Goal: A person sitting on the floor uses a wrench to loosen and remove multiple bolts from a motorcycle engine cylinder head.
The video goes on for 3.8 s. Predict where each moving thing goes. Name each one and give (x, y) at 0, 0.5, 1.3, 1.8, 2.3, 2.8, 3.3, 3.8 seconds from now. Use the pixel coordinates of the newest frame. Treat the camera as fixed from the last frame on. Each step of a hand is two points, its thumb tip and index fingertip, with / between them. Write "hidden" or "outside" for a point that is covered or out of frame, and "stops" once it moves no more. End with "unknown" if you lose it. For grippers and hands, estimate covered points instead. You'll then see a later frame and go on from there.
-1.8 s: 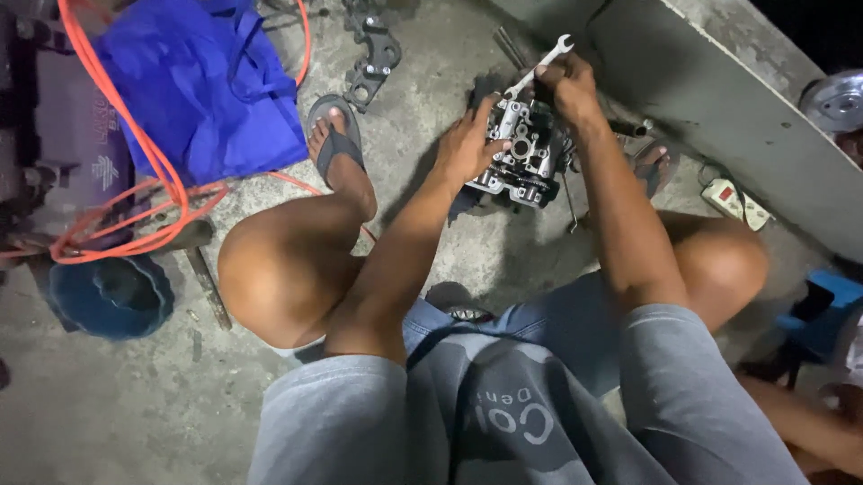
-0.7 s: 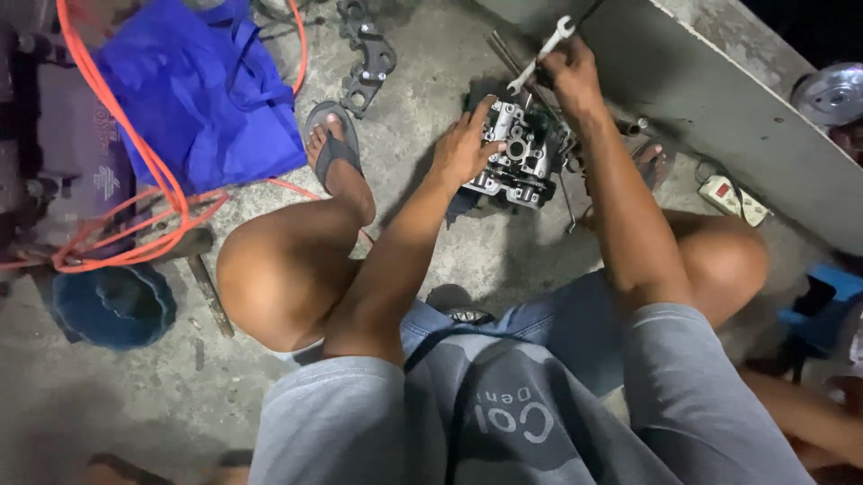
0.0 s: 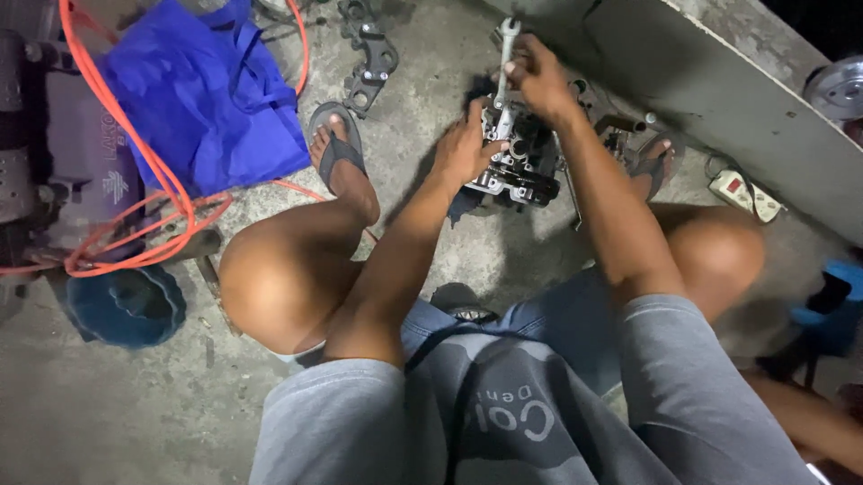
silver open-end wrench: (504, 65) (523, 49) (505, 63) (524, 44) (524, 67) (484, 73) (517, 55) (522, 66)
right hand: (511, 70)/(506, 43) (528, 52)/(527, 42) (505, 67)/(503, 44) (530, 48)/(531, 33) (530, 69)/(535, 52) (489, 76)/(478, 57) (522, 60)/(533, 30) (524, 68)/(549, 35)

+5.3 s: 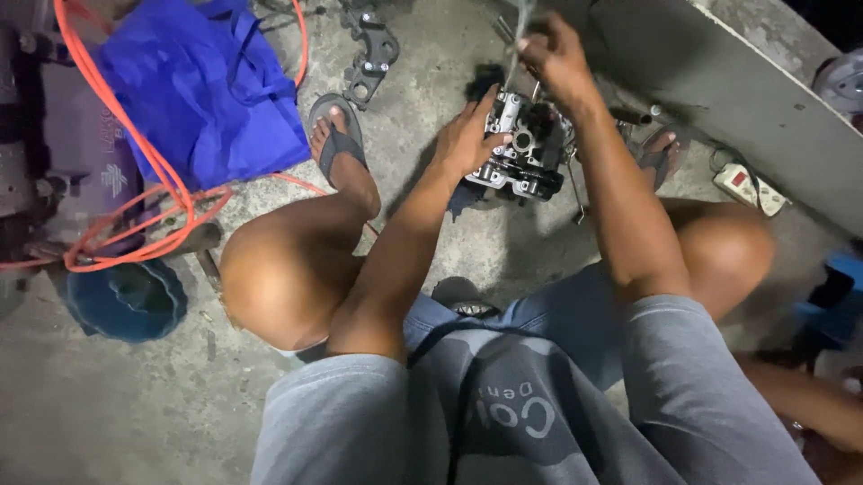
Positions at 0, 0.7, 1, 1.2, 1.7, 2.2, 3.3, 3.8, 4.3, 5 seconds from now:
silver open-end wrench: (518, 43) (528, 58) (527, 60) (518, 54) (516, 37) (525, 59) (529, 47) (527, 64) (481, 83) (515, 58)
right hand: (521, 47)/(523, 25) (531, 59)/(549, 30) (531, 61)/(548, 31) (521, 58)/(559, 19) (520, 35)/(524, 12) (529, 54)/(540, 34) (533, 49)/(531, 34) (533, 61)/(534, 53) (490, 88)/(477, 77) (514, 63)/(516, 55)

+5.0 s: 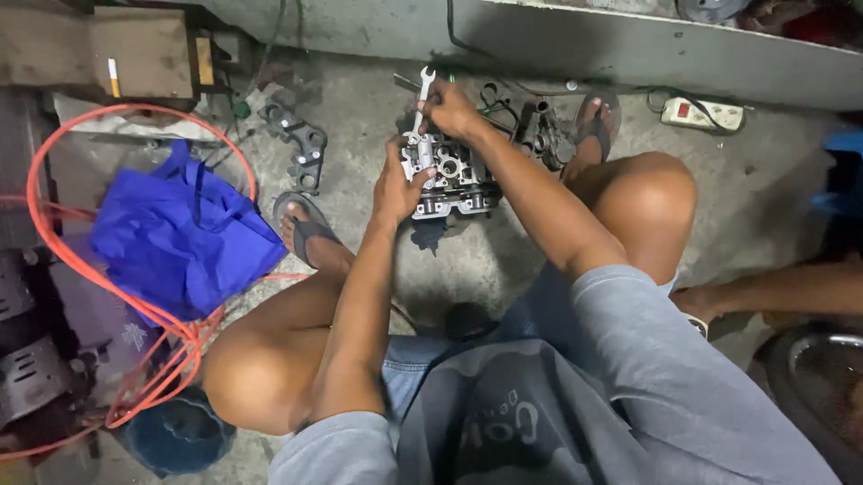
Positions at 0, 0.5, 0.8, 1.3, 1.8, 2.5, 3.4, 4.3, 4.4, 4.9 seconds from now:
silver open-end wrench: (421, 104) (404, 102) (422, 105) (415, 103) (417, 107) (392, 107) (422, 99) (388, 113) (383, 125) (423, 89)
right hand: (422, 108)/(421, 102) (411, 110)/(401, 88) (415, 109)/(425, 110) (411, 103)/(416, 94) (416, 104)/(421, 97) (402, 120)/(388, 99) (418, 110)/(420, 92) (400, 125)/(387, 103) (401, 135)/(386, 123) (421, 108)/(418, 79)

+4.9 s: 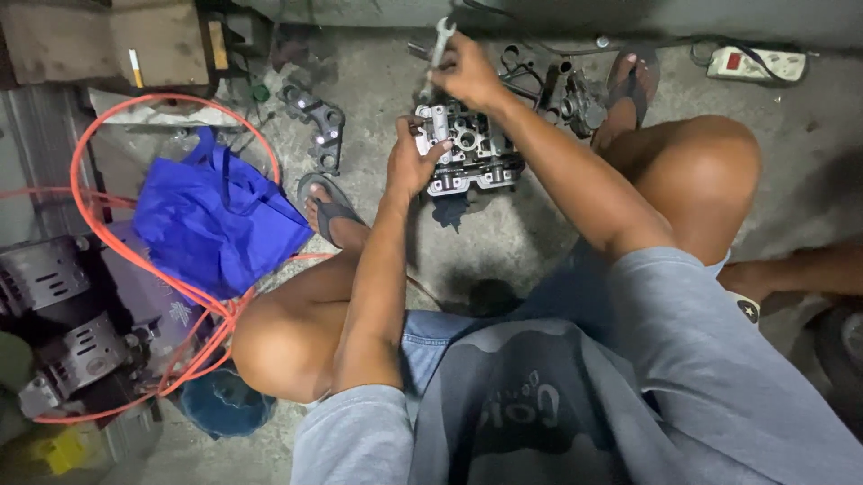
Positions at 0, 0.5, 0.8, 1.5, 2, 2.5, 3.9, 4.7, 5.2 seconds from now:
silver open-end wrench: (436, 59) (442, 74) (424, 72) (417, 65) (439, 67) (440, 69) (445, 67) (436, 73) (412, 77)
right hand: (434, 79)/(429, 48) (438, 88)/(466, 40) (431, 82)/(448, 38) (420, 83)/(417, 55) (438, 84)/(441, 59) (439, 84)/(442, 66) (440, 80)/(446, 44) (436, 87)/(438, 65) (422, 90)/(415, 78)

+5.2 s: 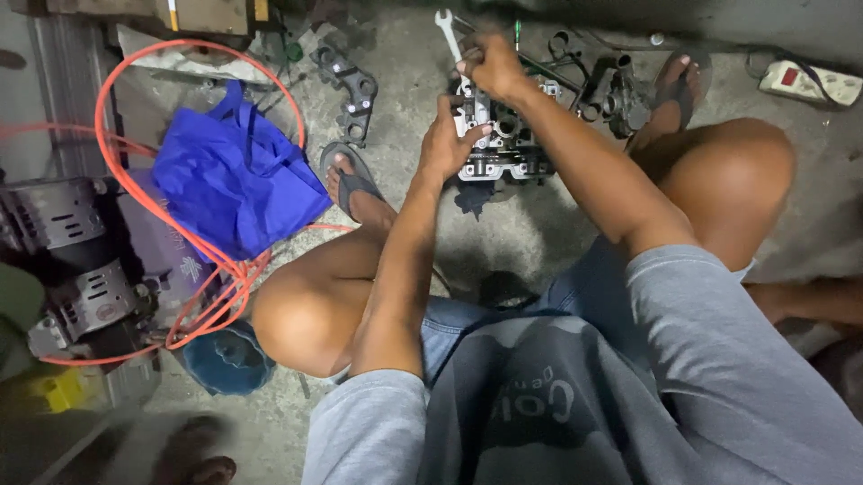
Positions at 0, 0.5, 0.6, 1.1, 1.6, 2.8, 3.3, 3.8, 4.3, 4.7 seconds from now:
silver open-end wrench: (456, 53) (435, 88) (436, 76) (485, 50) (489, 57) (471, 52) (448, 51) (494, 49) (462, 54) (444, 86)
right hand: (465, 68)/(459, 55) (453, 88)/(442, 84) (458, 81)/(441, 69) (483, 72)/(494, 33) (482, 77)/(492, 50) (476, 79)/(475, 33) (460, 74)/(456, 54) (485, 76)/(504, 23) (471, 79)/(463, 39) (461, 90)/(448, 77)

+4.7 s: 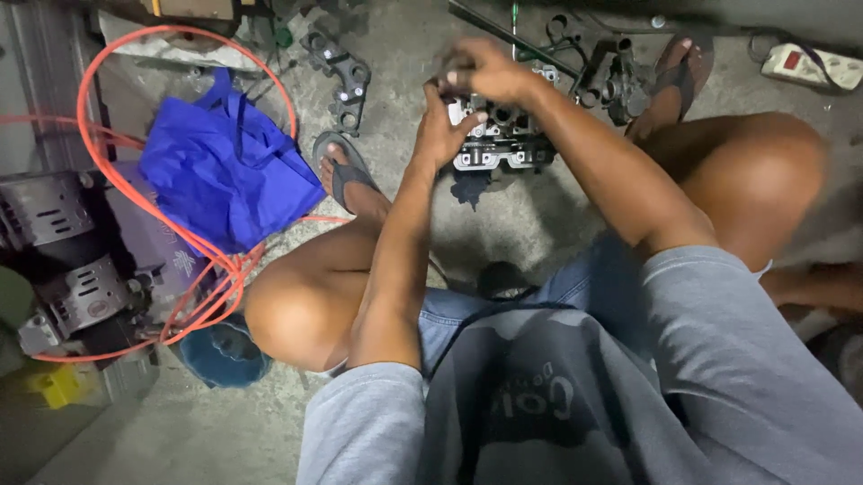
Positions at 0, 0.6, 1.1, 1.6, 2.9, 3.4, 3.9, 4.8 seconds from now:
silver open-end wrench: (438, 74) (485, 33) (475, 33) (429, 69) (469, 40) (430, 78) (493, 31) (461, 41)
right hand: (455, 78)/(442, 65) (477, 55)/(496, 16) (473, 56)/(487, 23) (453, 73)/(441, 65) (474, 61)/(475, 20) (467, 78)/(446, 71) (489, 51)/(493, 14) (473, 64)/(463, 42)

